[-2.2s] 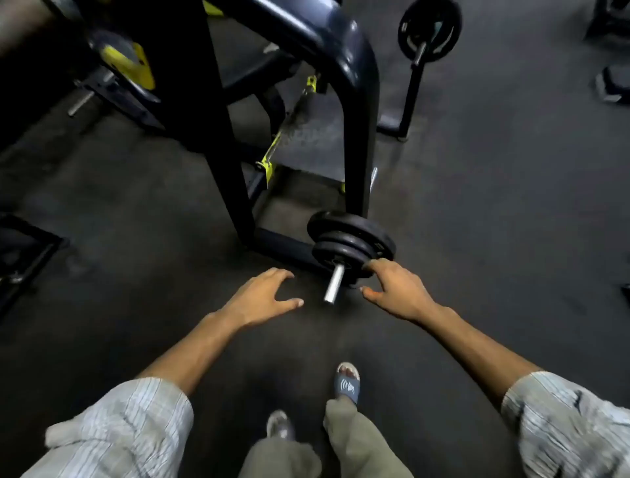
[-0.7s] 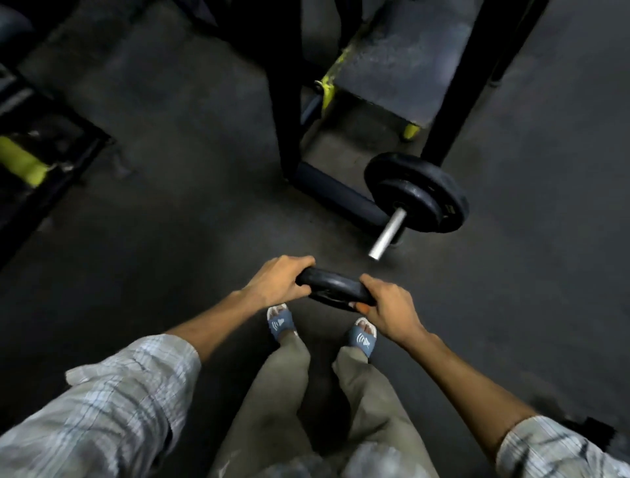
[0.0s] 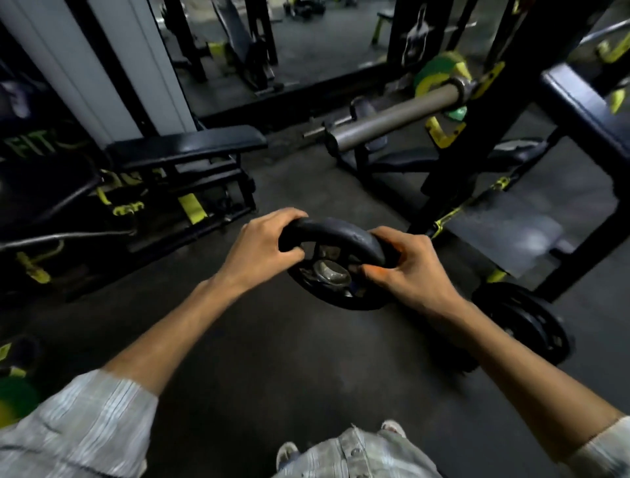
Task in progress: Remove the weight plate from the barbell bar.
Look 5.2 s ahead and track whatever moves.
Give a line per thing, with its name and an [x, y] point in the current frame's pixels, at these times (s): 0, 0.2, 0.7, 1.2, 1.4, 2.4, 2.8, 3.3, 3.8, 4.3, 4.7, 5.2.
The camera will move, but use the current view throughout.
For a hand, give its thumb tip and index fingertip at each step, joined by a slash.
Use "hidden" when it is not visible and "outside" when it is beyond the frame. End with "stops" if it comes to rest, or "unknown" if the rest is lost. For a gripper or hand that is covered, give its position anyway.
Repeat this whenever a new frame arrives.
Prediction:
small black weight plate: [337, 264] [319, 211] [330, 146] [336, 144] [338, 146] [443, 96] [447, 94] [451, 100] stops
left hand: [298, 251]/[305, 218] [277, 191]/[288, 155] [297, 122]/[311, 92] [304, 119]/[318, 92] [302, 117]/[315, 91] [414, 77]/[428, 59] [419, 76]/[429, 60] [383, 91]/[409, 63] [442, 242]/[473, 220] [476, 324]/[484, 308] [491, 311]/[491, 295] [490, 312]/[495, 297]
right hand: [359, 269]/[360, 246] [329, 206]/[337, 188] [333, 130]/[341, 117] [337, 126]/[361, 101] [354, 174]/[362, 103] [460, 117]/[476, 55] [460, 111]/[482, 51] [408, 118]/[444, 82] [456, 290]/[502, 266] [522, 371]/[552, 359] [526, 350]/[546, 344] [526, 339]/[544, 327]

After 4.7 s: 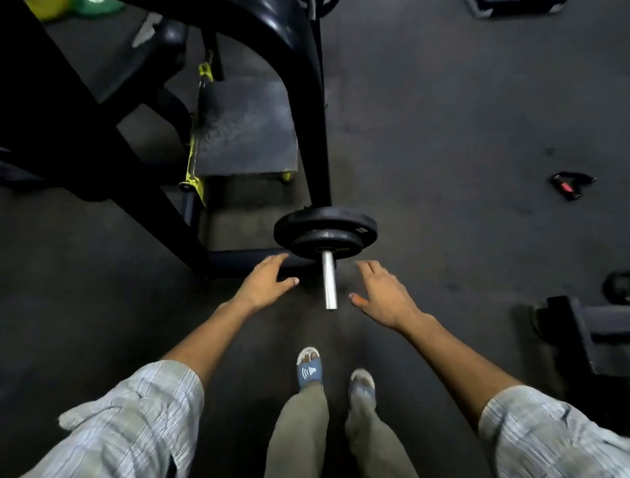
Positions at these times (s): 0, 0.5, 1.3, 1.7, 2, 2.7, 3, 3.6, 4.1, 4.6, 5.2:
small black weight plate: [327, 243] [320, 244] [325, 288] [320, 346] [257, 442] hidden hidden hidden hidden outside outside
left hand: [297, 281]/[284, 254] [300, 260]/[292, 238] [301, 298]/[303, 282] [296, 365]/[289, 343] outside/[192, 458] unknown
right hand: [351, 294]/[359, 263] [343, 257]/[345, 231] [346, 294]/[349, 283] [344, 348]/[344, 333] [294, 455]/[286, 418] unknown

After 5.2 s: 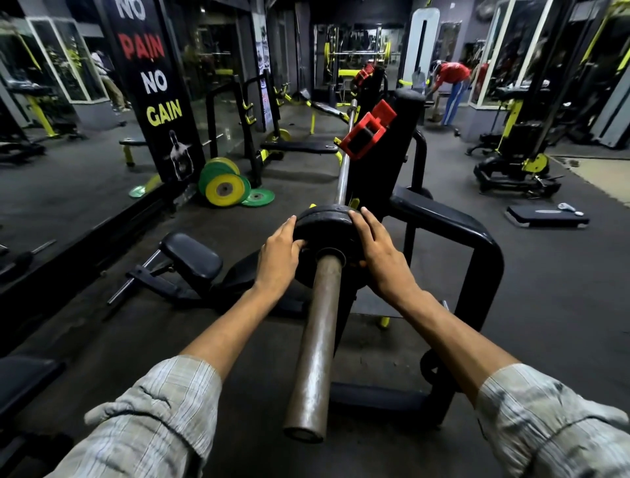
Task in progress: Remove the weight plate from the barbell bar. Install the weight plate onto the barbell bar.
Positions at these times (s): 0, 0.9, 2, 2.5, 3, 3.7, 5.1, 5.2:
small black weight plate: [329, 251] [357, 275] hidden hidden hidden hidden hidden hidden
left hand: [299, 243]/[290, 218] [520, 475]/[498, 402] outside [610, 230]/[596, 218] [547, 179]/[532, 176] [475, 150]/[461, 154] [427, 161]/[428, 174] [425, 167]/[426, 177]
right hand: [366, 266]/[352, 211] outside/[543, 422] outside outside [559, 174]/[553, 167] [481, 147]/[472, 143] [416, 157]/[412, 163] [414, 161]/[410, 166]

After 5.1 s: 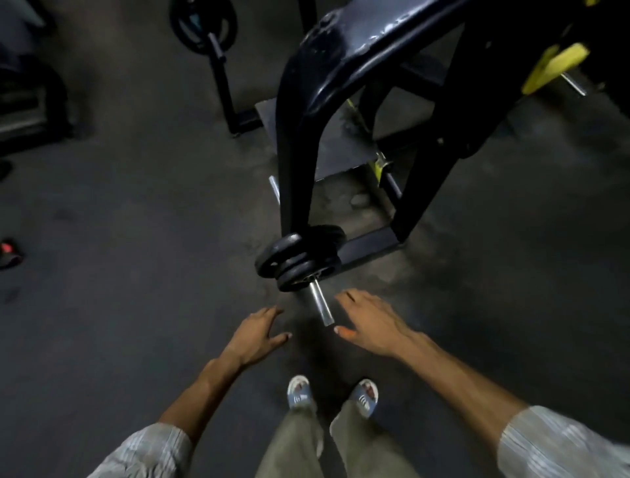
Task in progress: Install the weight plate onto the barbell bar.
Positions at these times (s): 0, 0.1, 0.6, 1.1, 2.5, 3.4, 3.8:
small black weight plate: [308, 275] [308, 275] [308, 275] [315, 288] outside outside outside
left hand: [293, 332]/[282, 309] [297, 329]/[284, 304] [301, 304]/[274, 274] [300, 303]/[292, 290] outside outside outside
right hand: [337, 327]/[340, 297] [337, 319]/[340, 293] [321, 287]/[321, 248] [334, 298]/[337, 280] outside outside outside

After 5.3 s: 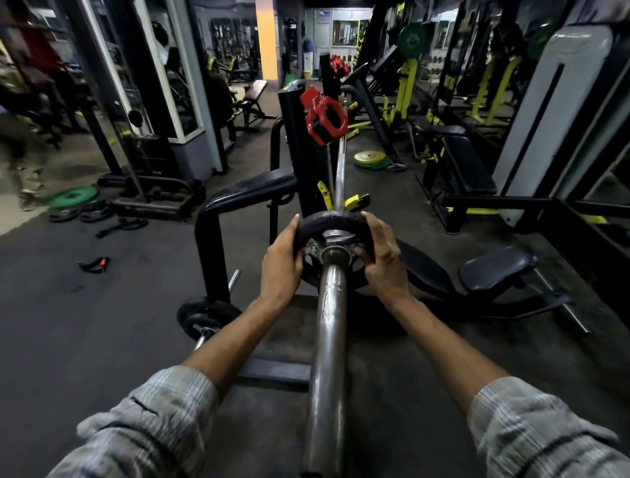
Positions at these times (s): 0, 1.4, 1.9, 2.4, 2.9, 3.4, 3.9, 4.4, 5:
small black weight plate: [207, 326] [207, 326] [207, 326] [206, 328] [193, 357] [159, 383] [128, 405] outside outside
left hand: [303, 251]/[296, 215] [137, 354]/[144, 335] [169, 333]/[173, 319] [185, 328]/[184, 319] [170, 352]/[174, 345] [127, 378]/[139, 367] [63, 404]/[89, 385] outside/[50, 466] outside
right hand: [359, 249]/[365, 214] [171, 341]/[188, 324] [204, 330]/[220, 318] [212, 333]/[222, 321] [198, 364]/[212, 350] [170, 392]/[177, 378] [148, 419]/[151, 394] outside outside

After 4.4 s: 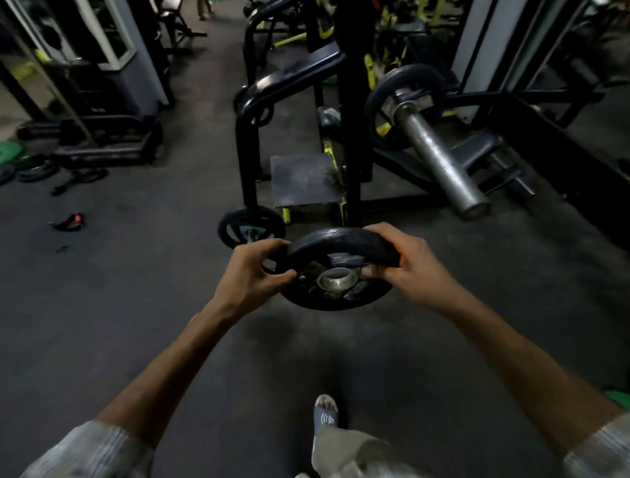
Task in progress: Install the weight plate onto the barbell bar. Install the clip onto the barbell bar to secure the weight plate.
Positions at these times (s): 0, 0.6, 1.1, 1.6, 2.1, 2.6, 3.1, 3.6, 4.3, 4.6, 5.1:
small black weight plate: [337, 269] [475, 244] [485, 213] [476, 203] [444, 162] [412, 118] stops
left hand: [292, 268]/[298, 248] [443, 242]/[438, 226] [461, 211]/[453, 199] [443, 208]/[449, 163] [411, 165]/[421, 122] [387, 119]/[392, 79] [386, 113]/[390, 76] [392, 112]/[389, 75] [359, 23]/outside outside outside
right hand: [363, 272]/[359, 238] [513, 241]/[511, 194] [522, 210]/[524, 166] [511, 210]/[549, 153] [476, 168]/[501, 114] [447, 127]/[452, 80] [437, 114]/[446, 78] [448, 127]/[449, 76] [425, 25]/outside outside outside

